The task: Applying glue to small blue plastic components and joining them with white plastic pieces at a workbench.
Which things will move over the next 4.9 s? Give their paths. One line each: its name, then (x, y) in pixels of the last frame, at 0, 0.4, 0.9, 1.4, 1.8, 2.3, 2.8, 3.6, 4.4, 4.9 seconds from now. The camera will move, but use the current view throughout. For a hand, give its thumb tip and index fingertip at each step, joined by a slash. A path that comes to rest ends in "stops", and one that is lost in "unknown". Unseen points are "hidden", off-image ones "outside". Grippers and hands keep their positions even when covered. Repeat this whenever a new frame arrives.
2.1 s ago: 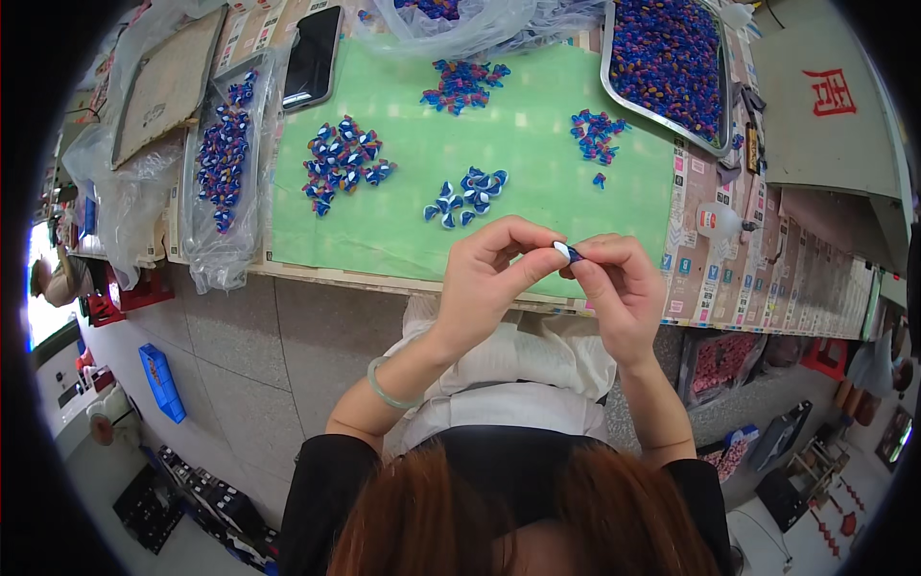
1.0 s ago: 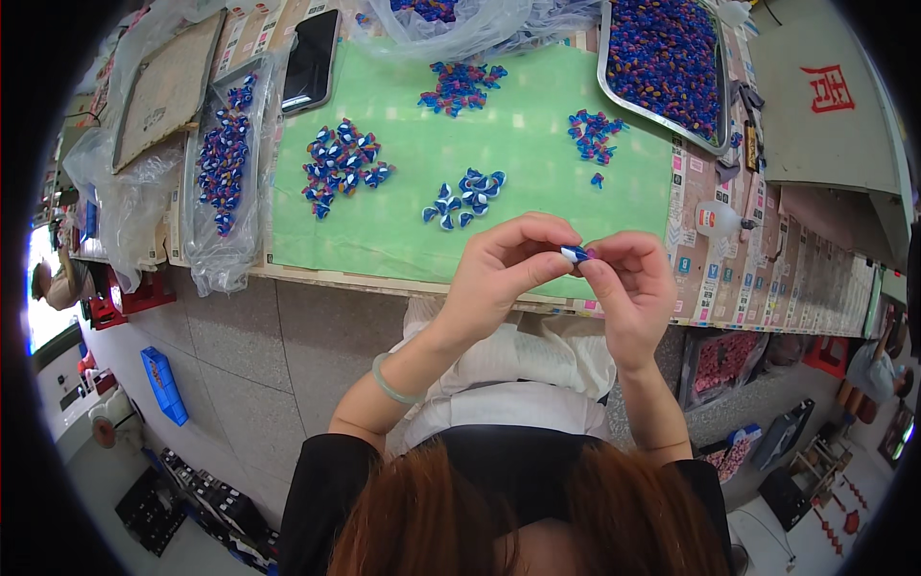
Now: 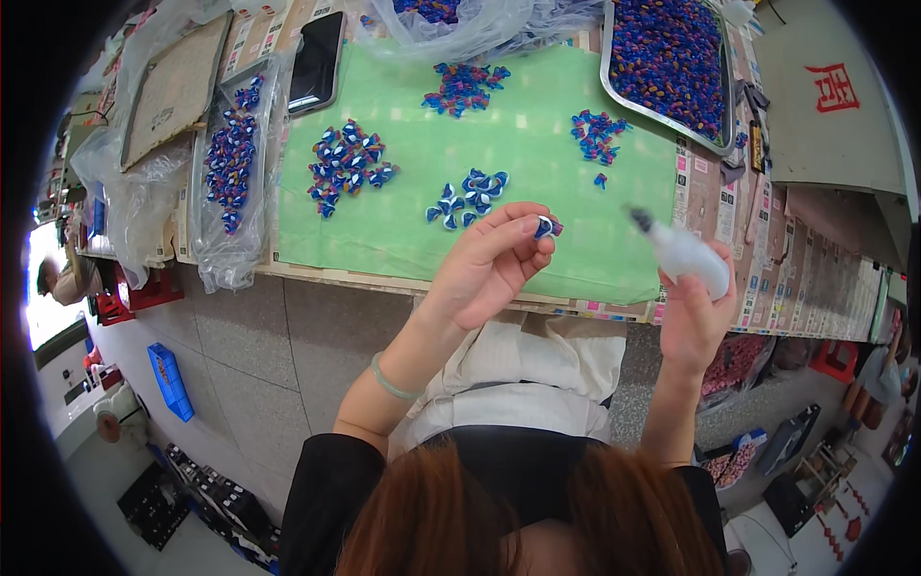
white glue bottle with needle tip: (688, 259) (648, 268) (647, 265) (645, 262) (730, 217) stops
blue and white plastic piece: (547, 228) (544, 235) (542, 236) (528, 218) (516, 204) (477, 195) (460, 193) (526, 209) (537, 219) (543, 226)
small blue plastic component: hidden hidden hidden hidden hidden hidden hidden (534, 216) (537, 227) (541, 235)
right hand: (688, 273)/(701, 240) (636, 286)/(674, 255) (636, 277)/(671, 255) (641, 273)/(670, 250) (731, 220)/(746, 215) (531, 112)/(529, 105) (516, 120)/(515, 110) (550, 216)/(544, 208) (551, 232)/(551, 225) (555, 244)/(556, 239)

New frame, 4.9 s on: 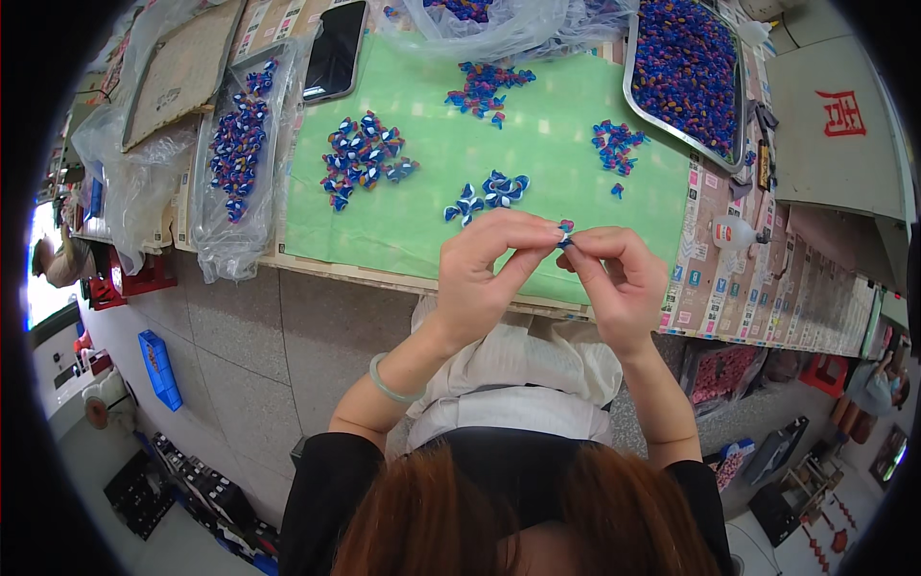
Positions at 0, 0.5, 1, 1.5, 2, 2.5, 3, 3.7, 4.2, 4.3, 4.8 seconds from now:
white glue bottle with needle tip: (732, 232) (732, 232) (732, 232) (732, 232) (732, 232) (732, 232) (732, 232) (735, 249) (675, 276) (669, 283) (662, 279)
blue and white plastic piece: (564, 233) (567, 238) (563, 248) (578, 242) (580, 254) (585, 259) (501, 232) (405, 206) stops
blue and white plastic piece: hidden hidden hidden hidden hidden hidden hidden (503, 164) (554, 223) stops
left hand: (543, 249)/(553, 237) (553, 244)/(560, 222) (545, 236)/(564, 225) (568, 255)/(578, 217) (575, 277)/(580, 223) (580, 284)/(586, 232) (414, 179)/(404, 151) (506, 176)/(508, 158) (536, 220)/(551, 206) (536, 221)/(552, 207) (541, 223)/(559, 211)
right hand: (576, 252)/(578, 247) (585, 245)/(582, 236) (579, 258)/(579, 241) (596, 242)/(589, 235) (604, 233)/(596, 250) (612, 247)/(601, 250) (712, 261)/(718, 245) (737, 240)/(746, 226) (654, 294)/(691, 258) (647, 302)/(687, 268) (640, 293)/(674, 268)

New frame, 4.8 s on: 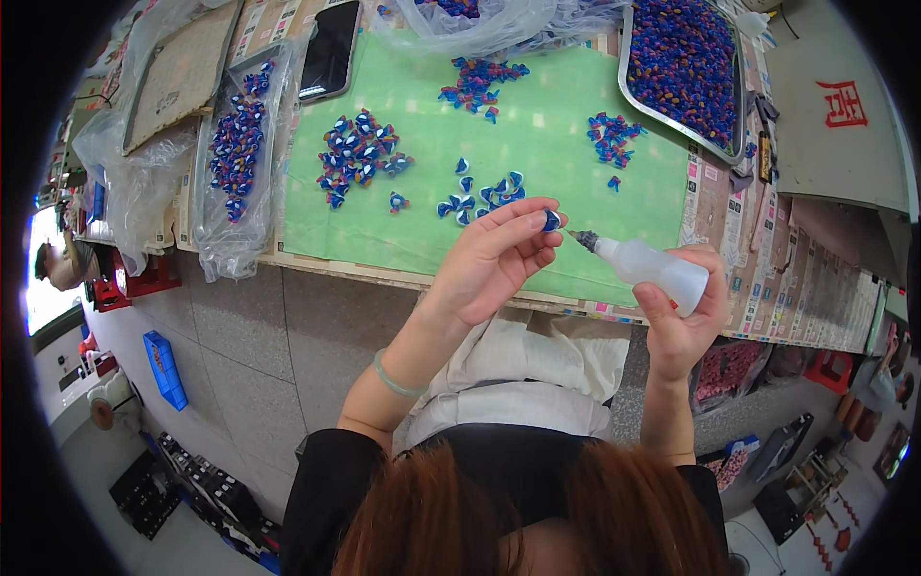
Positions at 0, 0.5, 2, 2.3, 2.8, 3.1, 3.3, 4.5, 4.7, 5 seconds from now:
white glue bottle with needle tip: (656, 271) (739, 236) (733, 221) (733, 221) (733, 221) (733, 221) (733, 221) (670, 253) (667, 258) (653, 258)
blue and white plastic piece: (553, 220) (543, 217) (562, 227) (560, 232) (575, 235) (575, 241) (576, 245) (552, 215) (551, 220) (553, 225)
small blue plastic component: (613, 183) (613, 183) (572, 230) (570, 234) (582, 243) (582, 247) (584, 248) hidden hidden hidden
left hand: (534, 216)/(553, 204) (529, 213)/(547, 200) (559, 239)/(566, 216) (558, 246)/(566, 217) (564, 243)/(572, 211) (562, 241)/(575, 224) (565, 245)/(575, 234) (533, 212)/(546, 199) (533, 217)/(547, 203) (536, 219)/(552, 208)
right hand: (635, 286)/(670, 260) (733, 246)/(744, 237) (580, 232)/(579, 230) (581, 235)/(580, 235) (599, 237)/(594, 237) (594, 253)/(590, 241) (594, 257)/(589, 249) (660, 269)/(682, 236) (655, 270)/(687, 242) (641, 270)/(671, 249)

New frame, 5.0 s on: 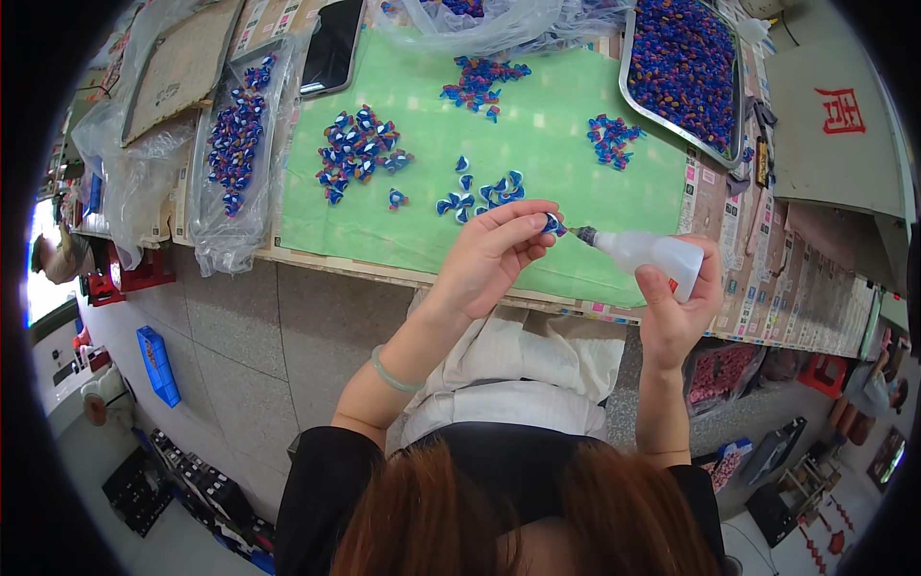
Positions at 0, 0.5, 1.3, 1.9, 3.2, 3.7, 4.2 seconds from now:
white glue bottle with needle tip: (652, 258) (646, 258) (727, 227) stops
blue and white plastic piece: (553, 225) (553, 225) (473, 193) (502, 189) (557, 221) (556, 237) (557, 250)
small blue plastic component: hidden hidden (484, 112) (531, 168) (556, 230) hidden hidden
left hand: (536, 218)/(551, 208) (538, 219)/(552, 208) (450, 194)/(461, 178) (481, 192)/(492, 176) (537, 241)/(545, 213) (539, 239)/(550, 214) (540, 243)/(554, 232)
right hand: (639, 269)/(669, 249) (644, 263)/(671, 246) (586, 147)/(581, 135) (551, 172)/(547, 160) (567, 240)/(572, 233) (576, 245)/(571, 228) (571, 252)/(566, 239)

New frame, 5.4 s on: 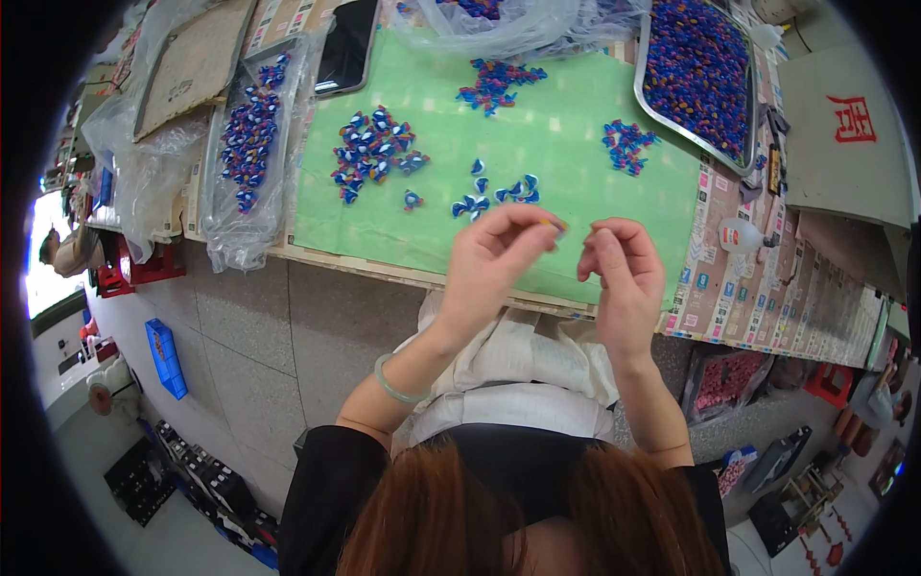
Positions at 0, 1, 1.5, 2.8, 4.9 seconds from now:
white glue bottle with needle tip: (740, 236) (740, 236) (739, 235) (676, 258) (742, 230)
blue and white plastic piece: (555, 229) (465, 185) (428, 169) stops
pile of small blue and red components: (498, 85) (498, 85) (540, 84) (533, 87) (533, 87)
left hand: (537, 227)/(544, 215) (496, 117)/(492, 106) (550, 101)/(528, 65) (543, 205)/(561, 193) (539, 212)/(554, 198)
right hand: (605, 236)/(591, 232) (747, 258)/(774, 260) (725, 229)/(753, 234) (672, 271)/(675, 233) (710, 223)/(723, 216)

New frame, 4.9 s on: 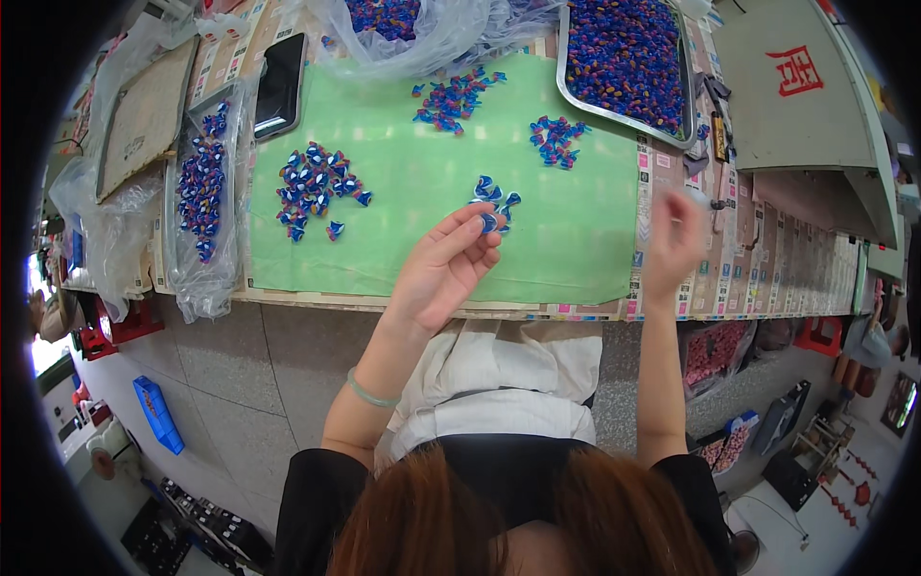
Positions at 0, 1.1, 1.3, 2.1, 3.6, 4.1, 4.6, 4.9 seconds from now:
white glue bottle with needle tip: (692, 203) (692, 203) (692, 203) (692, 203) (688, 205) (616, 239) (605, 247) (601, 245)
blue and white plastic piece: (488, 223) (512, 228) (510, 232) (525, 240) (493, 223) (497, 220) (501, 225) (503, 227)
left hand: (473, 222)/(488, 205) (513, 239)/(515, 215) (511, 244)/(513, 217) (521, 253)/(519, 224) (476, 223)/(490, 207) (476, 218)/(492, 201) (484, 223)/(499, 208) (485, 224)/(500, 209)
right hand: (655, 203)/(667, 194) (530, 231)/(528, 231) (531, 233)/(527, 232) (542, 246)/(537, 235) (680, 202)/(696, 194) (601, 260)/(623, 219) (592, 262)/(622, 230) (590, 253)/(616, 229)

